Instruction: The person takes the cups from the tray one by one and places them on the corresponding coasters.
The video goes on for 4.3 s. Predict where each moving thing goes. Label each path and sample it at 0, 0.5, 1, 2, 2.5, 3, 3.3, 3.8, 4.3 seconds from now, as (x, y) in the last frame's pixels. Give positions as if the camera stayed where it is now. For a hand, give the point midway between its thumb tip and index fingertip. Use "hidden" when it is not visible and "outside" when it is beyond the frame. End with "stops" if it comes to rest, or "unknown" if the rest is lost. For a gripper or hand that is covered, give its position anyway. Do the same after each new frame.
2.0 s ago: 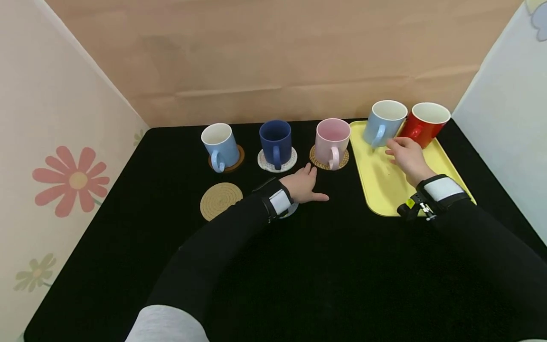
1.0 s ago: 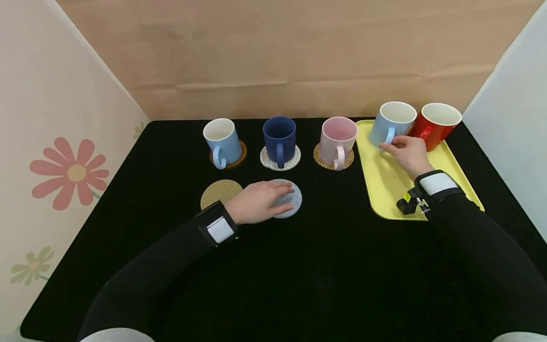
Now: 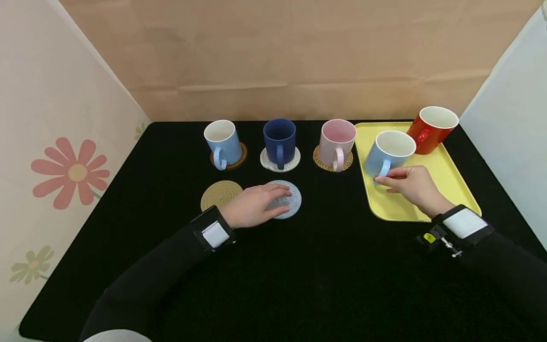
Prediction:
large light blue mug: (390, 155) (391, 162) (391, 164) (394, 161) (393, 161) (392, 162) (393, 161) (384, 169) (346, 186)
left hand: (293, 205) (295, 207) (338, 193) (400, 182) (397, 180) (395, 181) (396, 183) (379, 196) (335, 214)
right hand: (384, 178) (382, 186) (402, 199) (414, 225) stops

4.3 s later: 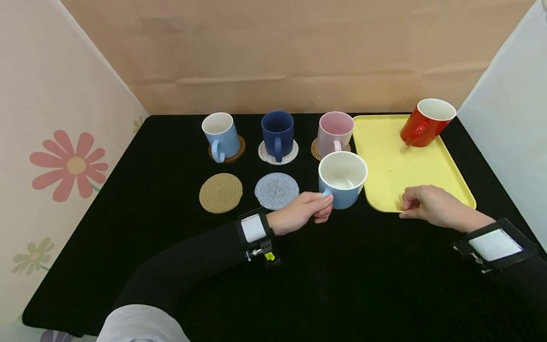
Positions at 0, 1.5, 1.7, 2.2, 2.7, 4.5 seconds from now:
large light blue mug: (343, 179) (240, 181) (232, 180) (214, 179) stops
left hand: (331, 207) (236, 209) (228, 207) (212, 204) stops

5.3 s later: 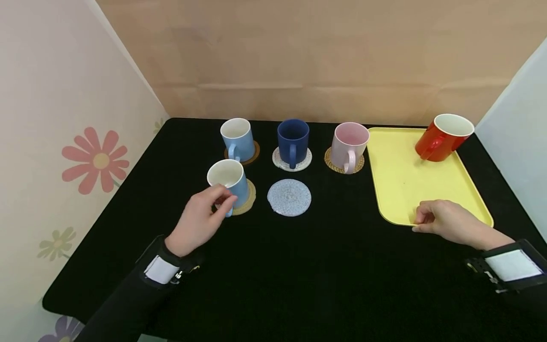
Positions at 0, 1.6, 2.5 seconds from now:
left hand: (240, 202) (342, 208) unknown
right hand: (425, 230) (437, 157) unknown

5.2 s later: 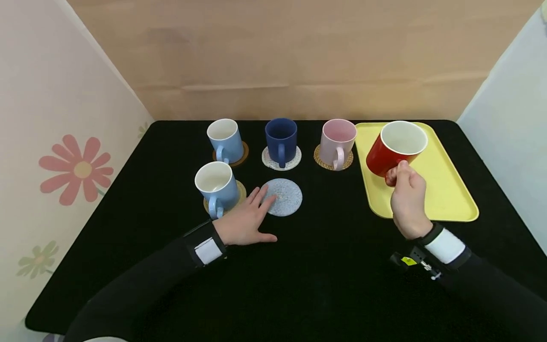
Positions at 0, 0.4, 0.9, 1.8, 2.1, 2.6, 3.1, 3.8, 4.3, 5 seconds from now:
red mug with white interior: (397, 149) (387, 153) (347, 160) (295, 176) (287, 177) (284, 181) (284, 181) (281, 181) (278, 181) hidden
left hand: (280, 217) (270, 215) (269, 214) unknown
right hand: (403, 170) (394, 174) (356, 185) (303, 199) (294, 200) (289, 203) (288, 208) (280, 211) (273, 212) unknown

